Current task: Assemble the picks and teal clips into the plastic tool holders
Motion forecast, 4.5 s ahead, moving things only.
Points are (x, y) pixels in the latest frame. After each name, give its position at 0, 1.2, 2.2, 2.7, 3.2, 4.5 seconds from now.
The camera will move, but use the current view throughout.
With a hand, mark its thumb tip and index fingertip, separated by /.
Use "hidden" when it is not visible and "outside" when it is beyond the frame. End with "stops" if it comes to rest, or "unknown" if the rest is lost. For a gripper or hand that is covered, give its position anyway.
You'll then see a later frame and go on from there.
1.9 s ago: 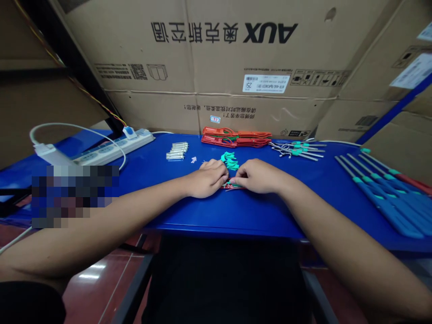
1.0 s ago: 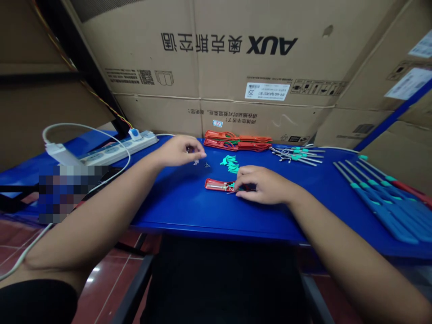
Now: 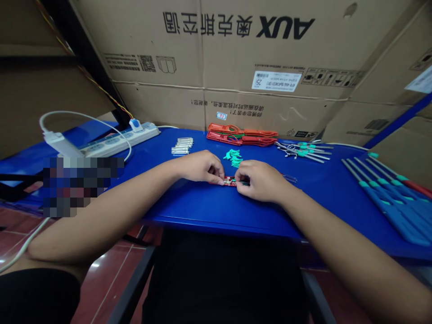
left hand: (223, 185)/(224, 183) (223, 185)/(224, 183) (223, 188)/(224, 182) (224, 187)/(224, 183) (223, 188)/(223, 183) (226, 188)/(233, 184)
right hand: (240, 183)/(239, 185) (239, 183)/(236, 184) (238, 183)/(235, 184) (238, 184)/(236, 186) (236, 183)/(235, 187) (251, 189)/(242, 189)

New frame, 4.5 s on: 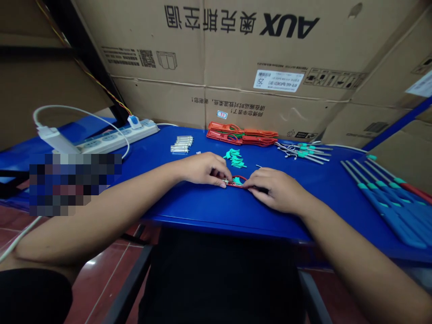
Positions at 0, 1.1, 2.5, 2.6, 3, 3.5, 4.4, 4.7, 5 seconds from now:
left hand: (226, 188)/(232, 184) (226, 187)/(232, 184) (226, 186)/(234, 186) (226, 187)/(234, 185) (227, 188)/(235, 182) (225, 181)/(226, 178) (218, 150)/(214, 154) (216, 147)/(211, 152) (218, 146)/(219, 137)
right hand: (250, 189)/(241, 189) (248, 189)/(241, 187) (246, 185)/(243, 188) (246, 186)/(243, 188) (254, 178)/(251, 181) (254, 180)/(250, 182) (277, 145)/(273, 138) (269, 146)/(267, 143) (272, 135)/(267, 134)

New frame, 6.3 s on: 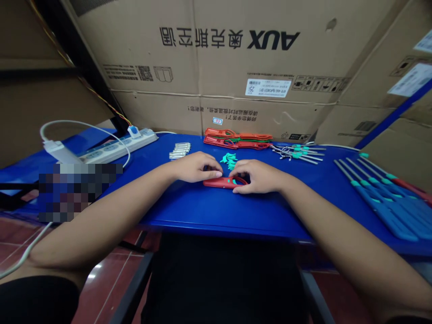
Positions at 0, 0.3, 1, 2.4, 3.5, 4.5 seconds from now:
red lighter body with metal nozzle: (238, 186) (237, 185) (236, 185) (237, 173) (230, 171) (228, 173)
red plastic cover shell: (226, 183) (225, 183) (224, 183) (229, 171) (228, 169) (225, 169)
left hand: (220, 176)/(223, 176) (220, 181)/(221, 181) (218, 192)/(224, 182) (227, 173)/(221, 172) (224, 168)/(221, 173) (223, 168)/(219, 170)
right hand: (234, 192)/(229, 181) (235, 192)/(230, 181) (233, 191)/(229, 182) (241, 177)/(238, 175) (232, 174)/(235, 174) (234, 176)/(234, 174)

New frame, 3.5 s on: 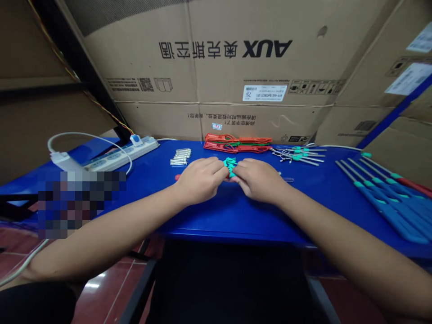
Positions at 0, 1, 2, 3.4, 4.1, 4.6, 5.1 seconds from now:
red lighter body with metal nozzle: (230, 176) (228, 178) (213, 150) (246, 128) (241, 134) (221, 185) (206, 191)
red plastic cover shell: (227, 175) (224, 175) (208, 169) (252, 142) (252, 144) (236, 183) (220, 188)
tiny metal screw: hidden hidden hidden hidden (205, 169) (173, 138) (227, 168)
left hand: (224, 173)/(221, 178) (223, 173)/(219, 176) (219, 144)/(211, 152) (197, 162)/(198, 163) (201, 171)/(204, 172) (174, 136)/(174, 137) (224, 168)/(226, 171)
right hand: (233, 179)/(236, 179) (234, 180)/(234, 179) (224, 169)/(227, 169) (251, 142)/(245, 145) (249, 152)/(243, 143) (238, 191)/(226, 181) (230, 171)/(227, 171)

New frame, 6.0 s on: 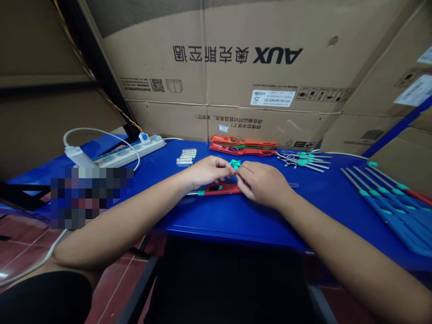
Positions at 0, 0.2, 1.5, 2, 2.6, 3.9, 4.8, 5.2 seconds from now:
red lighter body with metal nozzle: (212, 192) (212, 192) (227, 189) stops
red plastic cover shell: (225, 189) (225, 189) (235, 189) stops
small screwdriver with clear red handle: (290, 184) (290, 184) hidden hidden hidden (281, 183) (253, 170) (250, 171)
tiny metal screw: (235, 173) (235, 173) (245, 185) (244, 185) (243, 186) hidden hidden hidden
left hand: (235, 174)/(234, 177) (234, 175)/(234, 177) (238, 198)/(243, 186) (237, 198)/(243, 186) (236, 197)/(242, 186) (241, 197)/(242, 188) stops
right hand: (239, 176)/(238, 177) (240, 176)/(238, 178) (251, 188)/(247, 190) (250, 187)/(245, 188) (251, 189)/(244, 190) (286, 188)/(286, 180) (266, 164)/(252, 170) (263, 164)/(250, 172)

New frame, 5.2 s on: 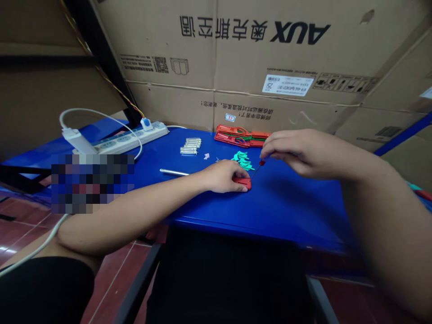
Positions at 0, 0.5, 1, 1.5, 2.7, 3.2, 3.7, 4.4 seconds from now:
left hand: (247, 191)/(249, 181) (247, 190)/(249, 182) (246, 190)/(249, 180) (253, 187)/(260, 173) (253, 177)/(251, 186) (254, 180)/(255, 185) (255, 183)/(256, 183) (249, 195)/(252, 181)
right hand: (277, 156)/(262, 164) (277, 157)/(262, 163) (270, 149)/(261, 156) (240, 146)/(267, 155) unknown

